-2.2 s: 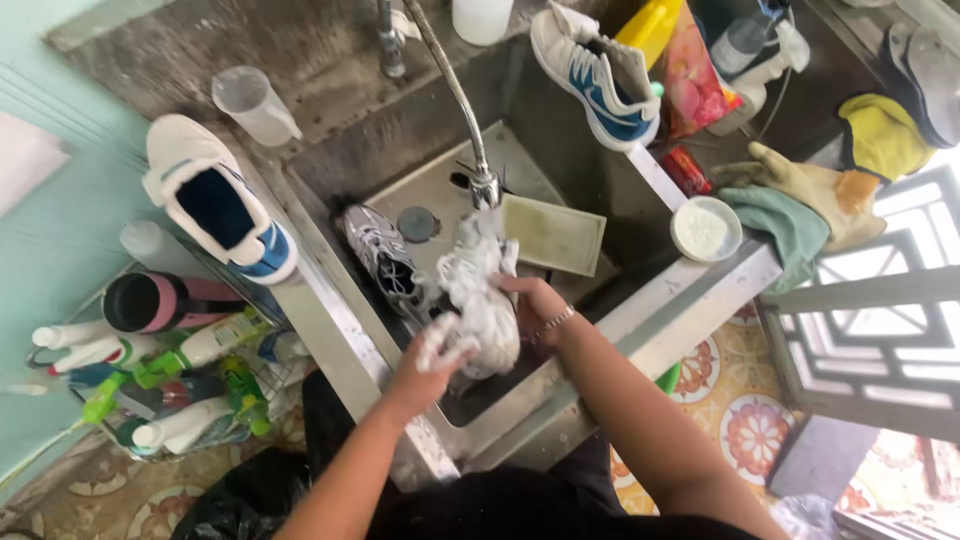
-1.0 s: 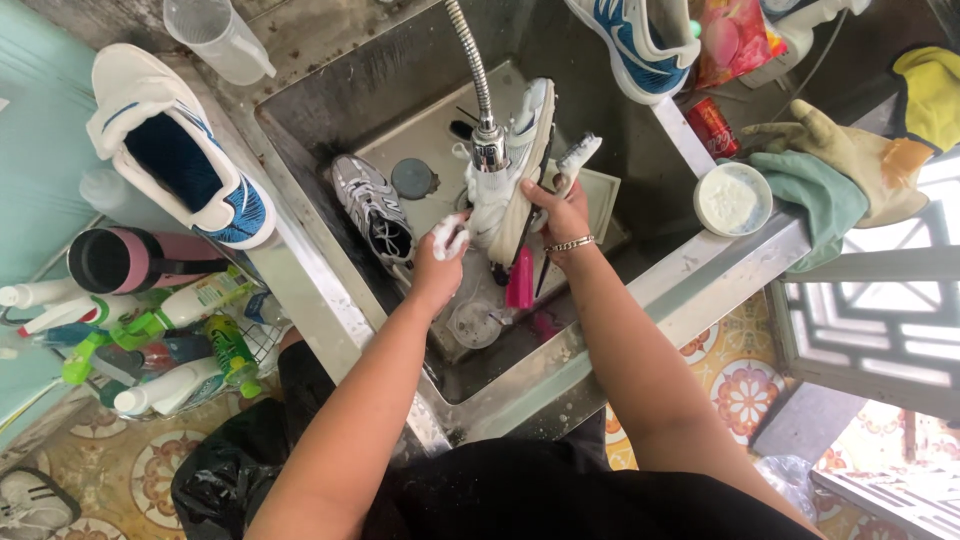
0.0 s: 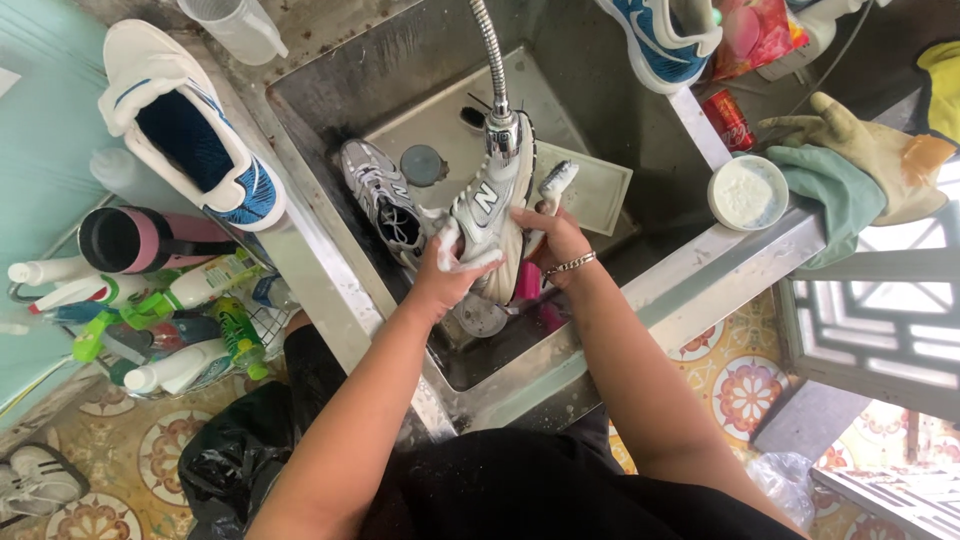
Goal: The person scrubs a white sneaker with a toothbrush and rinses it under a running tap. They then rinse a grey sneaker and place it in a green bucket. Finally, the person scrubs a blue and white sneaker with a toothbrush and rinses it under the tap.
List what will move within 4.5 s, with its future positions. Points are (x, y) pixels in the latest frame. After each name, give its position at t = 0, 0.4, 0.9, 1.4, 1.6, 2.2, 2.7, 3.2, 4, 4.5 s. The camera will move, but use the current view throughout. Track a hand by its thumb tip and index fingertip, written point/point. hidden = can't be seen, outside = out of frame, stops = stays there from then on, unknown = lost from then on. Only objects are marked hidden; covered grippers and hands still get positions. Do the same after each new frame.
white and grey New Balance sneaker: (492, 202) (505, 217) (489, 204) (499, 201) (501, 205) (502, 233) (503, 260) (533, 279) (513, 333) (501, 326)
orange-handled scrub brush: (552, 189) (566, 186) (551, 172) (555, 178) (567, 180) (581, 209) (602, 223) (635, 278) (587, 316) (591, 317)
left hand: (501, 259)/(489, 221) (481, 298)/(485, 287) (458, 240)/(462, 236) (435, 198)/(469, 189) (420, 190)/(489, 188) (435, 259)/(464, 247) (502, 288)/(512, 255) (517, 301)/(538, 274) (516, 341)/(536, 324) (532, 365)/(541, 345)
right hand: (518, 211)/(511, 204) (540, 181)/(523, 182) (523, 174)/(514, 164) (537, 168)/(514, 163) (548, 172)/(525, 164) (551, 203)/(541, 194) (557, 238)/(555, 214) (644, 297)/(652, 280) (584, 327)/(595, 314) (591, 331)/(596, 319)

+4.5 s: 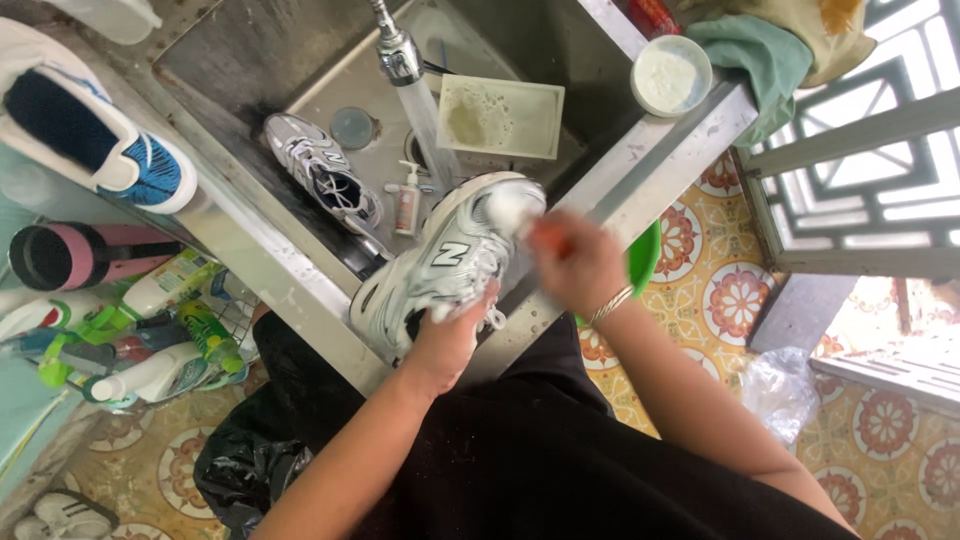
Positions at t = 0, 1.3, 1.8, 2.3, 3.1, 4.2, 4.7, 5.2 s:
white and grey New Balance sneaker: (450, 258) (441, 247) (429, 165) (409, 187) (463, 195) (457, 196) (459, 197) (466, 197)
orange-handled scrub brush: (533, 225) (522, 220) (575, 111) (544, 197) (528, 225) (521, 275) (512, 292) (507, 298)
left hand: (488, 289)/(496, 270) (496, 278)/(495, 281) (453, 240)/(451, 242) (419, 244)/(349, 239) (468, 246)/(459, 219) (465, 256)/(458, 230) (475, 259)/(460, 228) (479, 257)/(464, 229)
right hand: (535, 239)/(538, 226) (526, 225)/(528, 210) (524, 155)/(548, 144) (511, 221)/(496, 202) (524, 251)/(515, 241) (515, 279)/(513, 268) (512, 293)/(527, 302) (502, 300)/(511, 308)

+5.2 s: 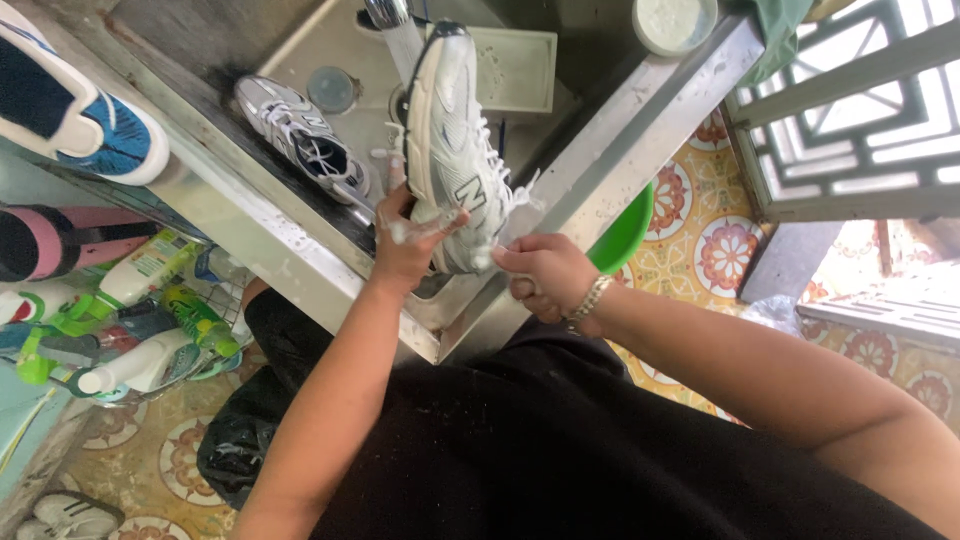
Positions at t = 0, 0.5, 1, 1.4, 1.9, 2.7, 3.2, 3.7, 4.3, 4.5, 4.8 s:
white and grey New Balance sneaker: (453, 150) (450, 146) (464, 150) (455, 143) (449, 145) (273, 107) (276, 95) (289, 230) (265, 225) (254, 220) (214, 214)
orange-handled scrub brush: (501, 258) (505, 255) (506, 263) (515, 261) (503, 249) (483, 166) (473, 123) stops
white-handled brush with dark bristles: hidden hidden hidden hidden hidden hidden hidden (417, 124) (307, 85) stops
cream rectangular plastic tray: (513, 71) (513, 71) (513, 71) (513, 71) (513, 71) (513, 71) (513, 71) (513, 71) (513, 71) (513, 71) (496, 84)
left hand: (470, 213)/(452, 186) (462, 208)/(451, 185) (466, 204)/(453, 179) (469, 212)/(450, 188) (456, 200)/(448, 182) (254, 163)/(300, 131) (253, 144)/(286, 121) (226, 241)/(275, 207) (203, 269)/(280, 233) (191, 259)/(263, 219) (156, 253)/(225, 205)
right hand: (496, 259)/(505, 267) (503, 262)/(509, 255) (514, 275)/(511, 257) (508, 283)/(509, 267) (517, 265)/(507, 237) (414, 117)/(404, 102) (391, 204)/(391, 181) (419, 130)/(436, 122) (492, 58)/(476, 45) (516, 170)/(519, 175) (515, 168)/(511, 159)

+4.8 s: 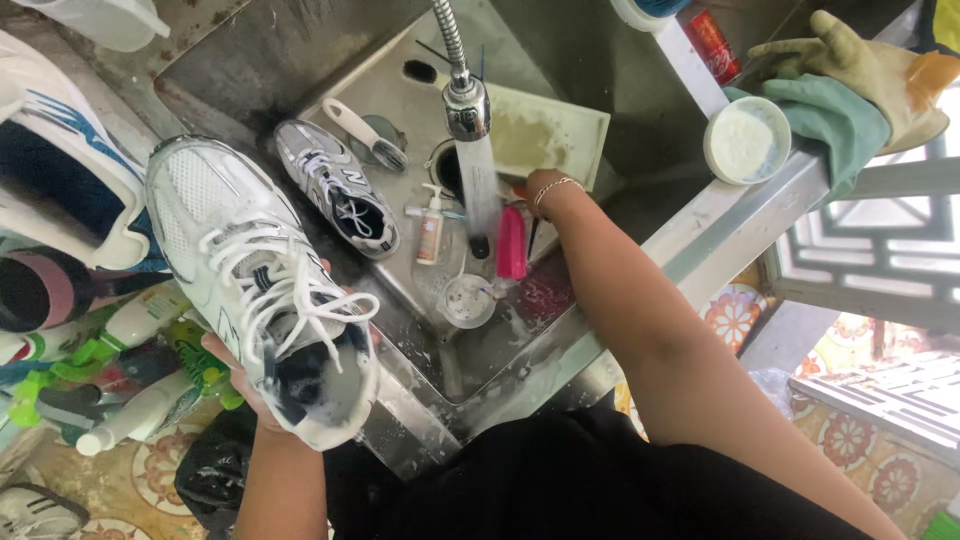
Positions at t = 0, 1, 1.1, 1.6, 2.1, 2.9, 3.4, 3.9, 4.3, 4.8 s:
white and grey New Balance sneaker: (262, 285) (303, 272) (312, 272) (330, 250) (330, 257) (372, 239) (366, 234) (372, 231) (375, 226) (377, 195)
blue and white toothbrush: hidden hidden hidden hidden (481, 209) (319, 45) hidden hidden hidden (423, 90)
cream rectangular plastic tray: (546, 138) (530, 107) stops
left hand: (203, 338)/(270, 267) (231, 313)/(296, 262) (243, 306)/(315, 261) (260, 274)/(342, 242) (266, 279)/(349, 248) (316, 255)/(383, 223) (308, 247)/(372, 212) (321, 247)/(388, 217) (328, 247)/(389, 218) (341, 225)/(396, 200)
right hand: (545, 215)/(541, 204) (466, 230)/(463, 208) (461, 230)/(459, 212) (469, 205)/(477, 207) (525, 207)/(528, 190) (360, 83)/(356, 57) outside outside outside (475, 105)/(495, 126)

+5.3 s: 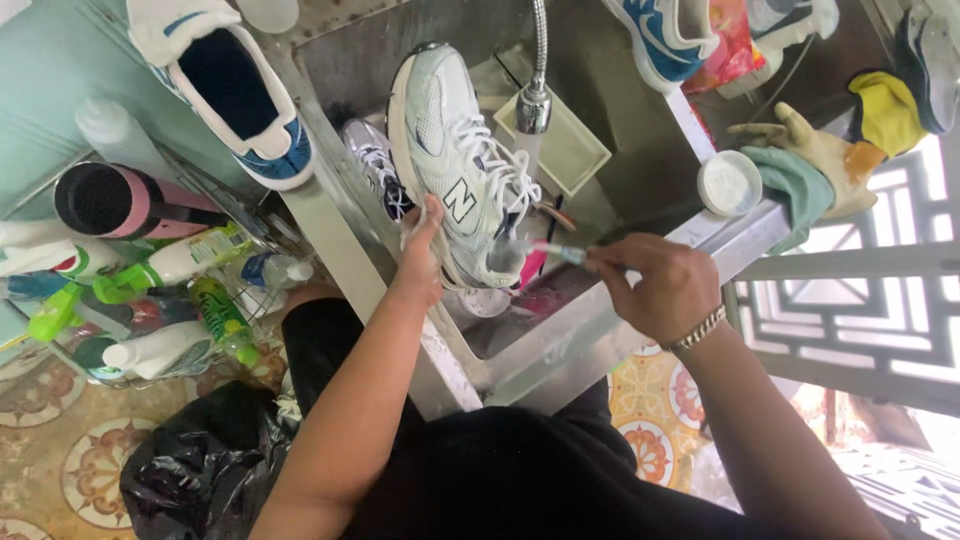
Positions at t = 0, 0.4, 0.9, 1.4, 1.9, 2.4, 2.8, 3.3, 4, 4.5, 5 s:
white and grey New Balance sneaker: (458, 168) (464, 176) (467, 175) (461, 175) (490, 208) (473, 201) (465, 195) (428, 169) (430, 161) (451, 168) (458, 199)
blue and white toothbrush: (567, 253) (564, 263) (552, 295) (557, 303) (463, 25) (507, 85) (540, 128) (577, 179) (566, 269) (558, 258) (595, 240)
left hand: (432, 198)/(455, 191) (442, 217)/(440, 203) (449, 226)/(432, 202) (456, 241)/(433, 210) (438, 195)/(506, 184) (421, 183)/(501, 174) (416, 188)/(491, 179) (401, 196)/(427, 180) (403, 199)/(419, 186) (418, 196)/(447, 177) (406, 200)/(471, 181)
right hand: (591, 264)/(594, 256) (585, 279)/(588, 275) (580, 309)/(583, 307) (575, 315)/(582, 314) (504, 52)/(508, 38) outside outside (608, 194)/(611, 191) (585, 282)/(588, 273) (581, 274)/(574, 268) (604, 294)/(598, 310)

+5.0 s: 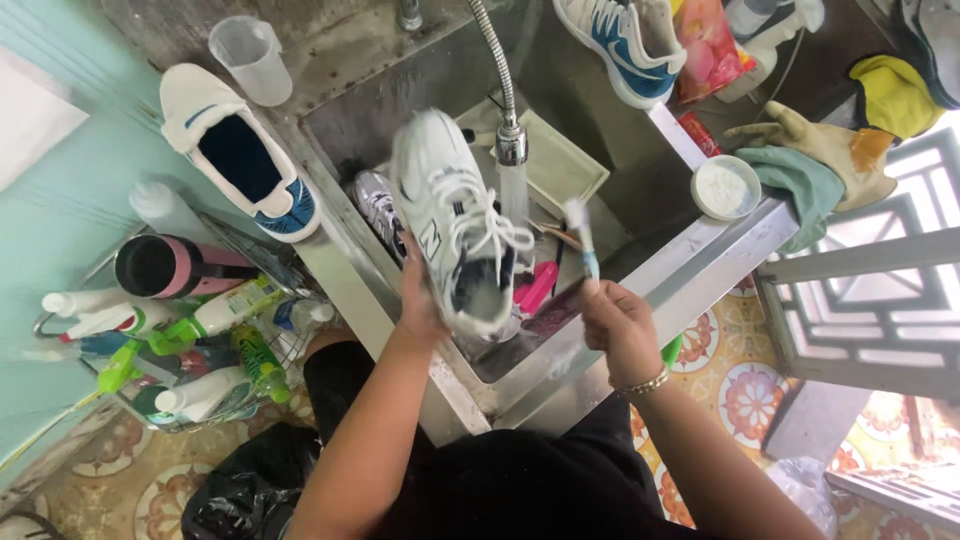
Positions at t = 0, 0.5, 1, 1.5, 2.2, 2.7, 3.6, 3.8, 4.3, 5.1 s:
white and grey New Balance sneaker: (453, 225) (600, 248) (805, 208) (758, 204) (809, 209) stops
white and grey New Balance sneaker: (378, 210) (378, 210) (378, 210) (378, 210) (378, 210) (410, 201) (515, 249) (504, 248) (504, 244) (516, 212)
blue and white toothbrush: (588, 252) (678, 259) (876, 236) (840, 241) hidden hidden (426, 238) stops
left hand: (405, 231)/(465, 208) (546, 261)/(547, 246) (452, 265)/(453, 245) (355, 310)/(351, 281) (407, 285)/(399, 266) (422, 265)/(409, 245) (493, 266)/(494, 257) (491, 268)/(492, 252) (490, 209)/(485, 210) (522, 173)/(508, 192)
right hand: (606, 304)/(602, 320) (624, 313)/(616, 278) (814, 232)/(824, 226) (798, 241)/(786, 245) (436, 262)/(433, 226) (451, 271)/(454, 252) (508, 215)/(506, 222) (493, 224)/(495, 225) (497, 230)/(504, 225) (515, 222)/(519, 215)

